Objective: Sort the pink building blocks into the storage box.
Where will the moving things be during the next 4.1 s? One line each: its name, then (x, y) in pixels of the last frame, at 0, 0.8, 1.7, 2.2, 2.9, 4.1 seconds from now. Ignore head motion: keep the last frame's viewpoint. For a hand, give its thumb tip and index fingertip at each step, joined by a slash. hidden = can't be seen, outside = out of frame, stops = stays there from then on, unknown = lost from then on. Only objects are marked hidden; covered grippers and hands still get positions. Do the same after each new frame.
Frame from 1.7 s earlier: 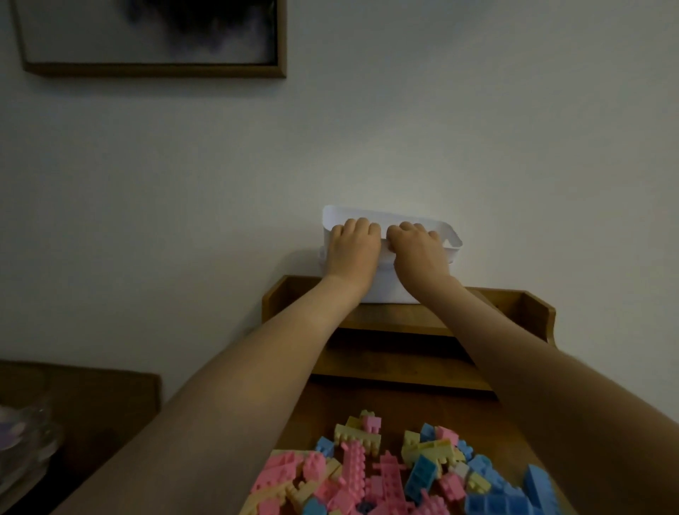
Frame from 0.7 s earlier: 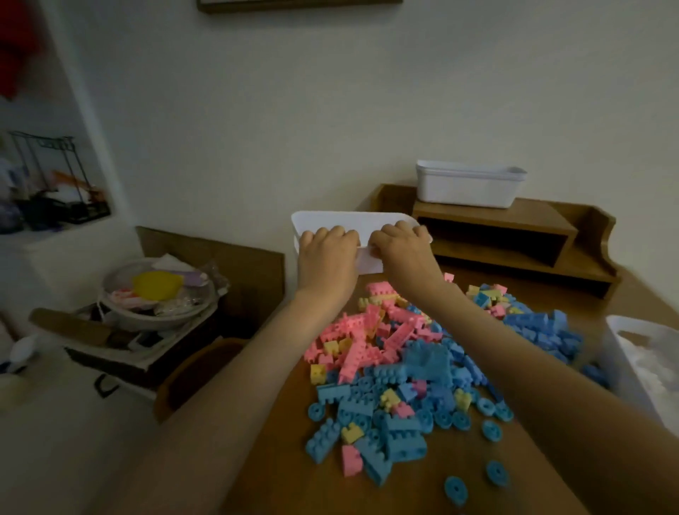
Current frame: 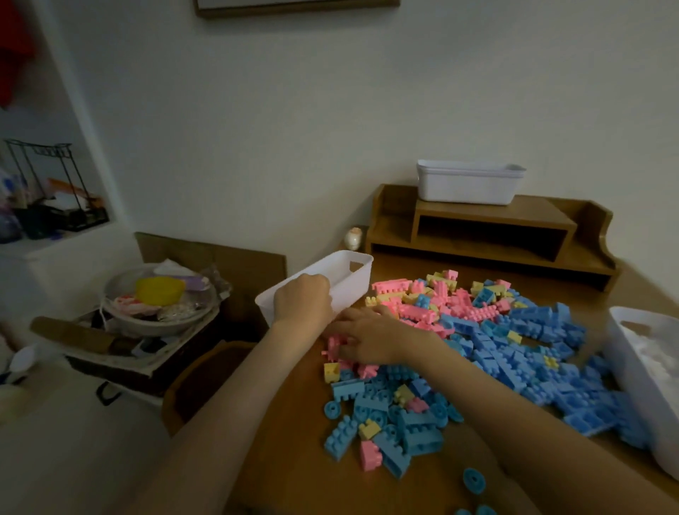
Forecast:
white plastic storage box: (318, 289) (341, 314) stops
handful of pink blocks: hidden hidden (387, 313) (347, 281) (334, 296) hidden
handful of pink blocks: hidden (423, 328) (414, 329) (424, 285) (346, 307) hidden
left hand: (329, 285)/(320, 285) (390, 340)/(395, 321) (398, 326)/(395, 300) (355, 280)/(361, 266) (320, 289)/(346, 273) (413, 358)/(403, 360)
right hand: (330, 346)/(319, 329) (406, 368)/(405, 369) (413, 335)/(398, 313) (403, 286)/(412, 279) (365, 290)/(349, 274) (412, 374)/(404, 340)

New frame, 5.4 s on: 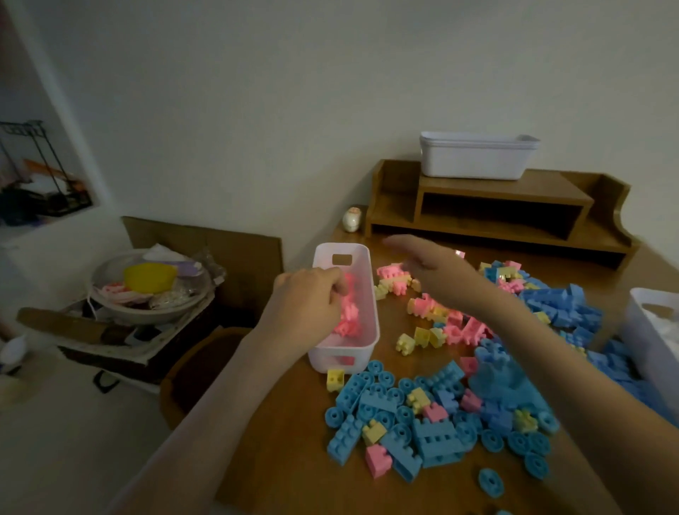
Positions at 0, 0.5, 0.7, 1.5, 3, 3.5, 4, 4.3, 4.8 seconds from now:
handful of pink blocks: hidden (437, 304) (445, 305) (420, 299) (385, 255) (346, 288) hidden hidden hidden
left hand: (336, 283)/(351, 284) (379, 293)/(378, 294) (379, 294)/(378, 293) (374, 285)/(379, 288) (334, 270)/(339, 256) (313, 270)/(326, 263) (346, 277)/(366, 272) (406, 416)/(411, 409) (403, 442)/(404, 418)
right hand: (401, 259)/(385, 234) (434, 317)/(430, 298) (436, 319)/(438, 304) (410, 311)/(411, 297) (381, 258)/(385, 252) (362, 288)/(331, 270) (401, 319)/(392, 321) (431, 407)/(413, 410) (438, 414)/(422, 396)

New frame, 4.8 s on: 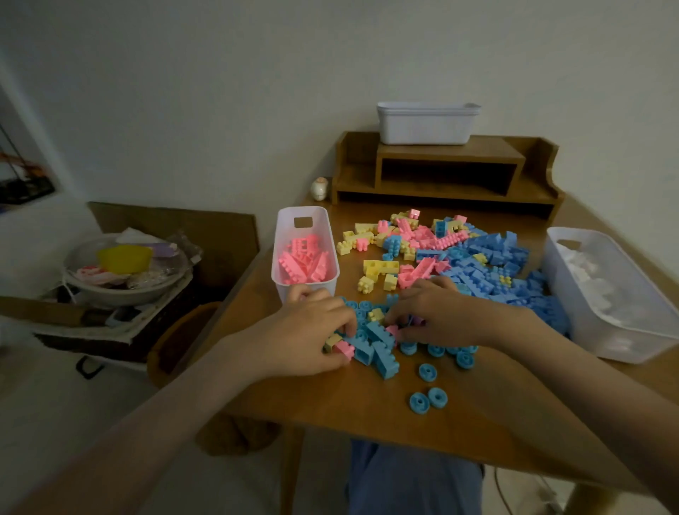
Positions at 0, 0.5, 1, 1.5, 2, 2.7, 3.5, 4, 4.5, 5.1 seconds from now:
handful of pink blocks: (344, 348) (342, 324) (363, 306) (373, 290) hidden hidden (294, 248) hidden hidden hidden
handful of pink blocks: (408, 322) (441, 275) (419, 320) (430, 264) (424, 261) (420, 218) (305, 247) hidden hidden hidden
left hand: (359, 348)/(360, 332) (353, 325)/(370, 304) (377, 301)/(386, 291) (375, 281)/(396, 279) (433, 293)/(418, 285) (375, 210)/(369, 222) (286, 254)/(298, 225) (311, 235)/(326, 220) (412, 272)/(407, 250) (426, 286)/(415, 269)
right hand: (389, 330)/(378, 321) (430, 282)/(425, 268) (407, 317)/(403, 304) (426, 263)/(432, 256) (420, 256)/(424, 260) (417, 206)/(418, 212) (304, 251)/(295, 233) (339, 244)/(330, 230) (405, 290)/(396, 273) (420, 280)/(413, 271)

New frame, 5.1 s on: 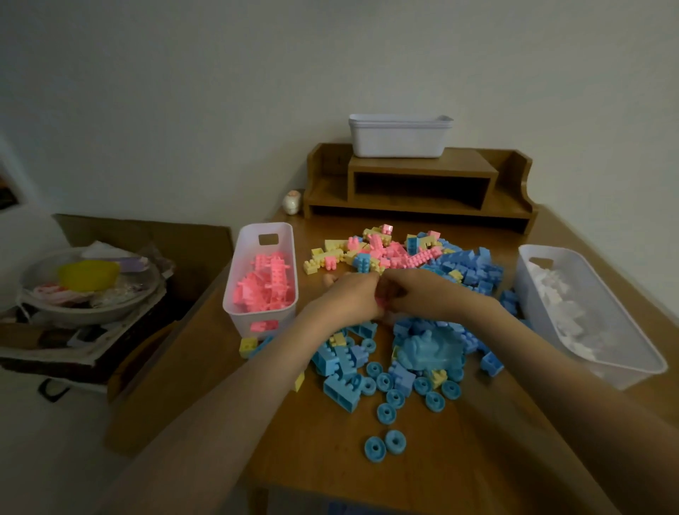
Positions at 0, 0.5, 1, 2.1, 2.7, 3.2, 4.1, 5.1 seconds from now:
handful of pink blocks: (382, 303) (376, 310) hidden (353, 297) (280, 271) hidden hidden hidden
handful of pink blocks: hidden hidden hidden hidden hidden (409, 259) (390, 256) (385, 270)
left hand: (393, 309)/(382, 290) (305, 245)/(296, 242) (264, 267)/(269, 261) (292, 281)/(285, 261) (263, 232)/(271, 223) (340, 256)/(346, 233) (353, 259)/(344, 257) (353, 259)/(346, 250)
right hand: (386, 303)/(379, 293) (380, 310)/(360, 302) (345, 314)/(340, 298) (350, 303)/(341, 292) (276, 264)/(267, 255) (421, 258)/(405, 245) (386, 256)/(389, 249) (376, 287)/(375, 265)

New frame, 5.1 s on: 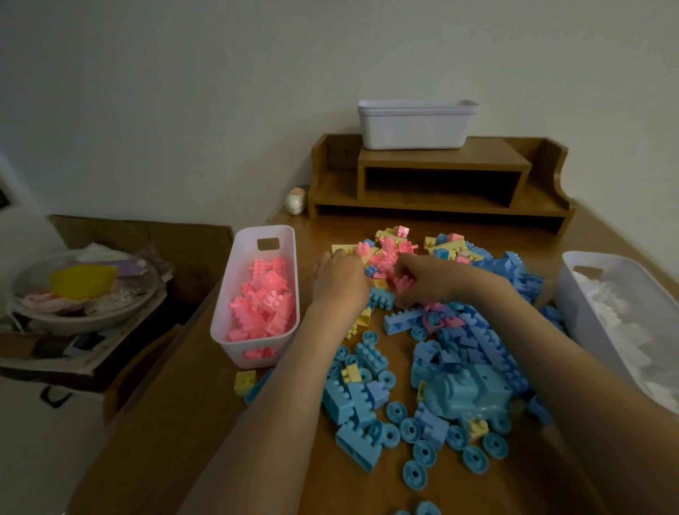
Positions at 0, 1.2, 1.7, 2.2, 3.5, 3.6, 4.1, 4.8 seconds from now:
handful of pink blocks: (403, 281) (458, 284) (460, 316) (464, 318) (441, 292) (432, 287) (325, 259) (268, 265)
left hand: (367, 269)/(358, 258) (434, 305)/(429, 292) (439, 325)/(424, 317) (436, 313)/(400, 335) (406, 270)/(386, 288) (406, 271)/(393, 284) (256, 243)/(257, 251) (257, 258)/(260, 259)
right hand: (393, 302)/(392, 276) (444, 306)/(442, 294) (458, 328)/(428, 323) (458, 328)/(439, 319) (419, 294)/(410, 285) (407, 290)/(399, 281) (297, 246)/(293, 244) (267, 261)/(261, 235)

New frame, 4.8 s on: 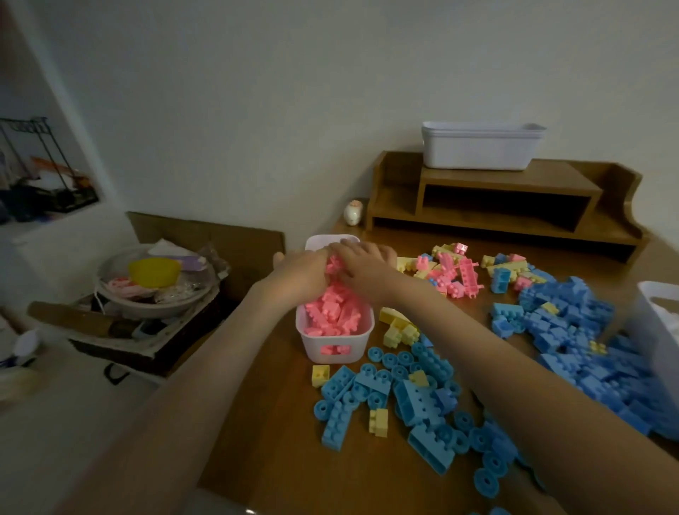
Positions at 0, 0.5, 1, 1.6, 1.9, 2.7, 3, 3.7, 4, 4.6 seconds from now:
handful of pink blocks: (462, 276) (459, 277) (456, 279) (459, 272) (476, 267) (384, 234) (329, 279) hidden hidden hidden
handful of pink blocks: hidden hidden hidden hidden hidden hidden (474, 310) (464, 307) (484, 308) (500, 280)
handful of pink blocks: hidden hidden hidden hidden (452, 297) (452, 297) (452, 297) hidden hidden (461, 282)
left hand: (328, 263)/(329, 264) (350, 237)/(333, 240) (421, 263)/(439, 252) (440, 258)/(439, 263) (434, 279)/(422, 284) (357, 233)/(355, 236) (319, 282)/(323, 280) (434, 285)/(457, 278) (442, 292)/(439, 296) (467, 274)/(469, 273)
right hand: (337, 267)/(331, 243) (412, 255)/(405, 226) (455, 297)/(444, 264) (458, 285)/(441, 262) (454, 275)/(456, 269) (384, 211)/(381, 218) (329, 271)/(321, 257) (469, 316)/(449, 297) (475, 310)/(467, 301) (485, 268)/(470, 271)

